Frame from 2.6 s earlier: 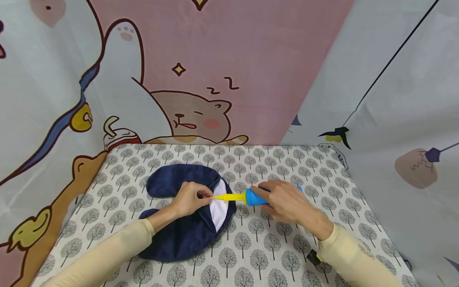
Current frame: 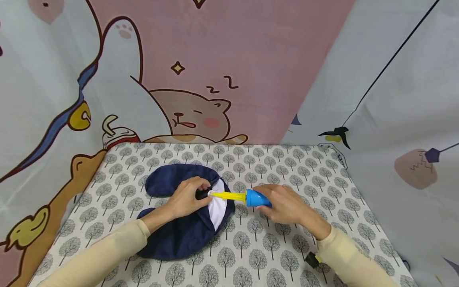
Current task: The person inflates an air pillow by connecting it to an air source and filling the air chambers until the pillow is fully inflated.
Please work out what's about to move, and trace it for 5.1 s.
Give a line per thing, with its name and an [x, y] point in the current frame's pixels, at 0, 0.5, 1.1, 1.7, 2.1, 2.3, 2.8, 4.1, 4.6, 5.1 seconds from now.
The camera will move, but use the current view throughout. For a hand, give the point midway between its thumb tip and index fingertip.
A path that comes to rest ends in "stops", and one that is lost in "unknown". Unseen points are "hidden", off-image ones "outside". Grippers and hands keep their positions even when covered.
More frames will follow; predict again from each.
blue and yellow hand air pump: [256, 198] [256, 197] [256, 198] [256, 198] [258, 197] [258, 197] [270, 194] [258, 193] [265, 192] [289, 189]
left hand: [216, 194] [235, 196] [246, 199] [246, 200] [246, 199] [245, 199] [243, 198] [243, 196] [242, 196] [240, 198]
right hand: [262, 199] [260, 199] [260, 199] [262, 199] [273, 199] [276, 198] [291, 196] [276, 194] [285, 194] [312, 190]

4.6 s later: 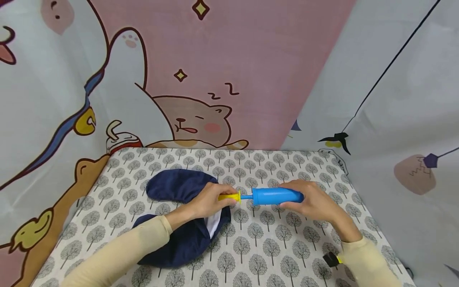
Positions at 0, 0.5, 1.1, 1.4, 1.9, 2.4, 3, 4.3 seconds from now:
blue and yellow hand air pump: [265, 196] [289, 193] [281, 196] [270, 196] [255, 201] [270, 201] [261, 202] [268, 199]
right hand: [285, 198] [312, 194] [304, 195] [291, 197] [274, 202] [289, 203] [281, 202] [290, 200]

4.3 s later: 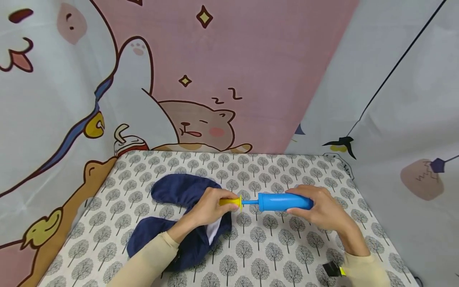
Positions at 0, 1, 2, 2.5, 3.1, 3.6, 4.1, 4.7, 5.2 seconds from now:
blue and yellow hand air pump: [270, 202] [273, 198] [276, 199] [259, 206] [269, 199] [278, 196] [267, 198] [255, 201] [271, 195]
left hand: [244, 204] [240, 203] [239, 203] [242, 207] [239, 203] [238, 203] [238, 203] [238, 204] [234, 202]
right hand: [292, 203] [296, 198] [301, 201] [281, 209] [294, 198] [306, 195] [292, 198] [278, 201] [295, 195]

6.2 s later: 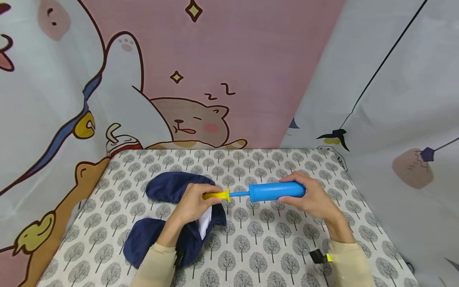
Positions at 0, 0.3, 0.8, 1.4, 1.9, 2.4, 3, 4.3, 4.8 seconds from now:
blue and yellow hand air pump: [263, 192] [254, 191] [248, 193] [257, 189] [247, 191] [260, 186] [273, 184] [254, 188] [275, 183]
right hand: [285, 192] [274, 192] [267, 193] [279, 190] [267, 192] [283, 184] [297, 182] [277, 186] [301, 181]

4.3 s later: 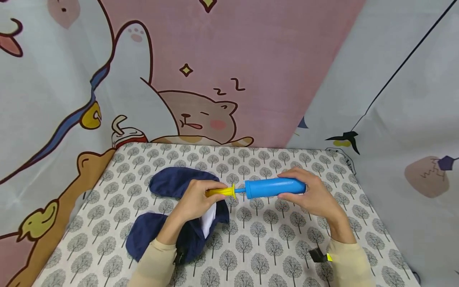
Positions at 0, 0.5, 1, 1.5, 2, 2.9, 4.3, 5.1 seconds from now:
blue and yellow hand air pump: [260, 189] [281, 185] [275, 187] [259, 192] [265, 190] [269, 188] [286, 192] [259, 196]
right hand: [283, 188] [308, 184] [301, 187] [282, 194] [291, 188] [298, 187] [311, 196] [281, 201]

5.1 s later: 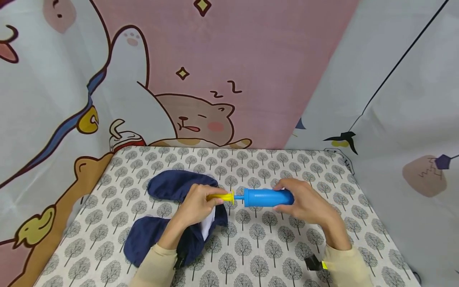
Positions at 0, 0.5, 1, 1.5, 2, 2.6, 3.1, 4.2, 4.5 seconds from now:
blue and yellow hand air pump: [257, 198] [253, 198] [276, 193] [276, 193] [257, 194] [265, 195] [289, 192] [258, 194] [262, 194]
right hand: [279, 202] [270, 200] [297, 194] [297, 194] [274, 195] [282, 197] [310, 192] [275, 196] [278, 194]

